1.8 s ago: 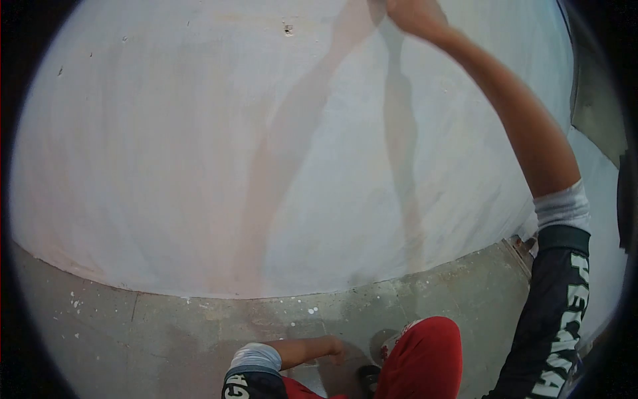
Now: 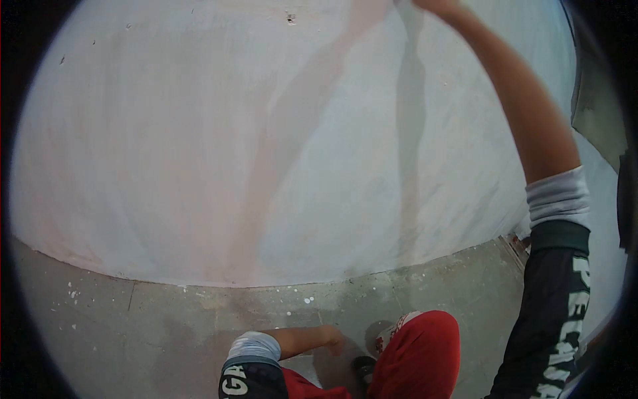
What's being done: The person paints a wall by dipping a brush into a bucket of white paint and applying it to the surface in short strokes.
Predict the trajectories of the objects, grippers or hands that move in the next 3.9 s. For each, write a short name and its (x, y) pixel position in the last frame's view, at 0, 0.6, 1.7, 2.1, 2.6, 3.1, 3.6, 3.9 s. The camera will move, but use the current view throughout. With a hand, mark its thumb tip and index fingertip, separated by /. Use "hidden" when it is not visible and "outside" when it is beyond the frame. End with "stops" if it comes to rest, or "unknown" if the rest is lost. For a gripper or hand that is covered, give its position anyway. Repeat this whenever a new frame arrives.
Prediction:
white paint brush: hidden (408, 173) (410, 334) (401, 334) (410, 332) (420, 331) (430, 328) (441, 324)
left hand: (335, 351)/(333, 349) (341, 355)/(341, 350) (311, 386)/(305, 384) (317, 388)/(309, 387) (323, 382)/(310, 381) (316, 390)/(303, 390) (334, 376)/(322, 373) (329, 373)/(318, 368)
right hand: outside (430, 178)/(430, 173) (422, 336)/(416, 335) (413, 338)/(406, 334) (417, 338)/(413, 338) (415, 333)/(409, 334) (441, 322)/(444, 325) (455, 317)/(456, 322)

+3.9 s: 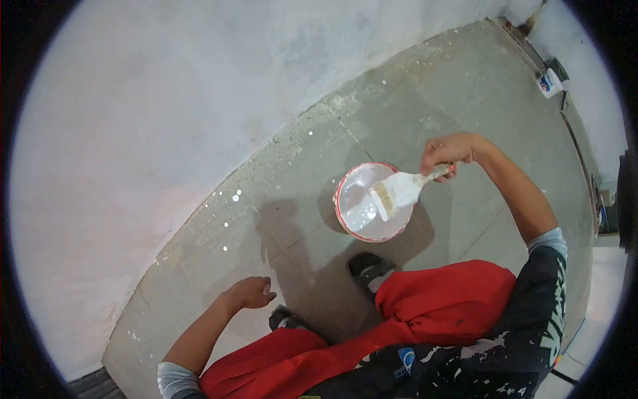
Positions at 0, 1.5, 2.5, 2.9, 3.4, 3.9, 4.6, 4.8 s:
left hand: (274, 293)/(264, 289) (302, 318)/(308, 304) (304, 298)/(306, 295) (300, 305)/(300, 296) (297, 302)/(304, 295) (292, 317)/(299, 304) (293, 317)/(298, 307) unknown

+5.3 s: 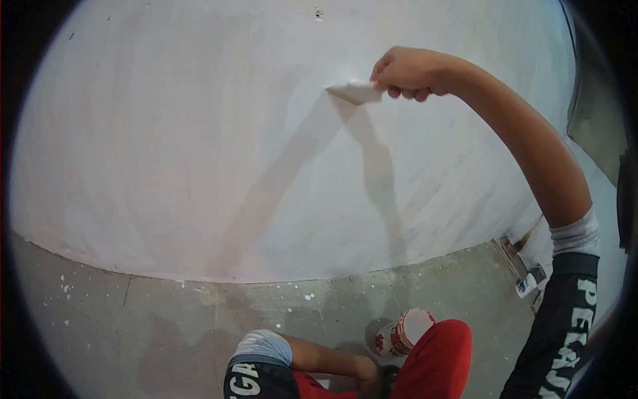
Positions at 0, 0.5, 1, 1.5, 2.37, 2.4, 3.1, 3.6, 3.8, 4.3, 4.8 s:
white paint brush: (359, 92) (397, 14) (392, 68) (384, 268) (393, 275) (392, 275) (386, 272) (371, 281) (352, 299) (313, 319) (330, 312)
left hand: (355, 382)/(358, 379) (352, 380)/(356, 378) (351, 379)/(355, 378) (350, 381)/(354, 378) (391, 352)/(393, 348) (414, 341)/(415, 337) (559, 273)/(547, 253) (561, 260)/(549, 249) (538, 257)/(529, 251) (437, 346)/(433, 339) (402, 367)/(395, 368)
right hand: (386, 77)/(383, 79) (432, 22)/(431, 21) (417, 73)/(412, 72) (402, 262)/(390, 253) (403, 277)/(398, 273) (403, 277)/(399, 274) (396, 277)/(393, 269) (385, 285)/(379, 277) (365, 300)/(358, 292) (329, 322)/(323, 319) (347, 308)/(344, 304)

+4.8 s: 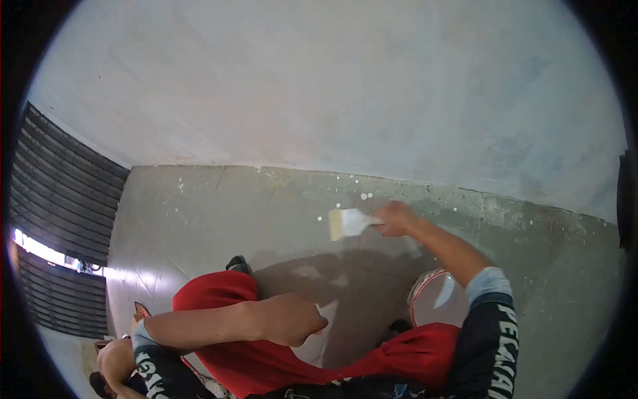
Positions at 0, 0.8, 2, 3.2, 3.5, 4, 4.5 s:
white paint brush: (353, 222) (494, 260) (339, 294) (250, 236) (257, 252) hidden hidden
red and white paint bucket: (438, 300) (428, 303) (278, 246) stops
left hand: (307, 331)/(307, 325) (234, 285)/(243, 276) (192, 263)/(205, 264) (183, 263)/(194, 262) (193, 267)/(204, 263) (208, 269)/(217, 258) (163, 231)/(158, 228)
right hand: (377, 225)/(380, 218) (478, 271)/(470, 277) (324, 297)/(327, 305) (240, 251)/(253, 255) (259, 258)/(268, 255) (277, 261)/(278, 259) (280, 264)/(282, 263)

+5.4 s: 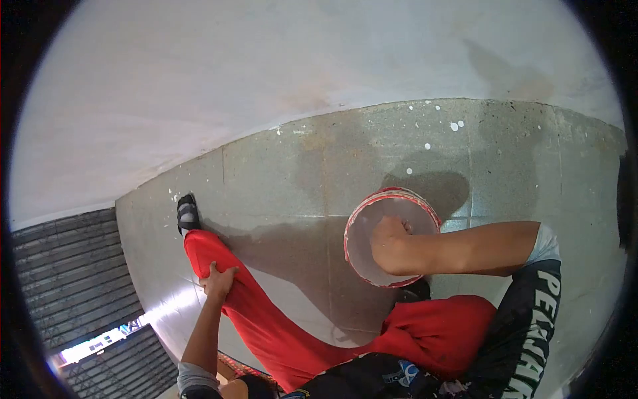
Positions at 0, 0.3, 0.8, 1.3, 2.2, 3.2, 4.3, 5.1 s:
white paint brush: hidden hidden hidden (379, 236) (376, 228) (371, 224) (411, 261) (454, 91)
left hand: (236, 268)/(210, 260) (236, 267)/(210, 261) (297, 317)/(286, 277) (243, 350)/(225, 311) (253, 352)/(236, 310) (297, 366)/(283, 323) (284, 347)/(289, 312) (233, 336)/(238, 306)
right hand: (402, 253)/(399, 249) (403, 254)/(397, 251) (407, 259)/(394, 252) (398, 250)/(394, 246) (397, 236)/(390, 229) (391, 235)/(386, 228) (443, 272)/(449, 264) (469, 121)/(464, 126)

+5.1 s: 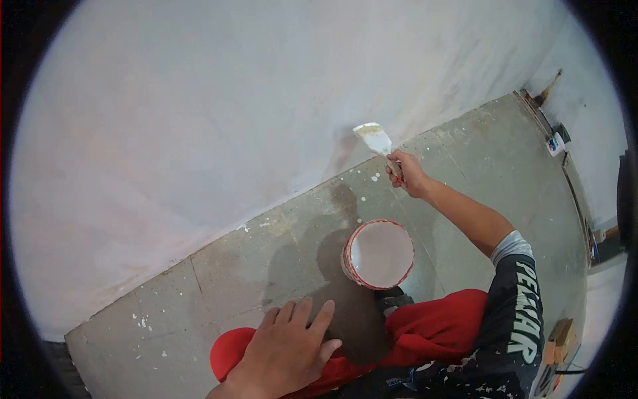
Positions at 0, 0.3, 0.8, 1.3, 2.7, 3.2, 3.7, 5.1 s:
white paint brush: (378, 143) (383, 124) (376, 146) (402, 80) (385, 122) (363, 129) (368, 64) (361, 156)
left hand: (338, 339)/(331, 303) (348, 335)/(334, 298) (349, 316)/(332, 283) (347, 312)/(333, 279) (347, 317)/(329, 285) (346, 318)/(328, 287) (345, 319)/(328, 286) (284, 340)/(261, 321)
right hand: (391, 153)/(388, 158) (397, 134)/(394, 141) (389, 152)/(387, 159) (418, 100)/(416, 112) (397, 129)/(395, 137) (379, 140)/(379, 149) (382, 93)/(387, 101) (368, 165)/(369, 169)

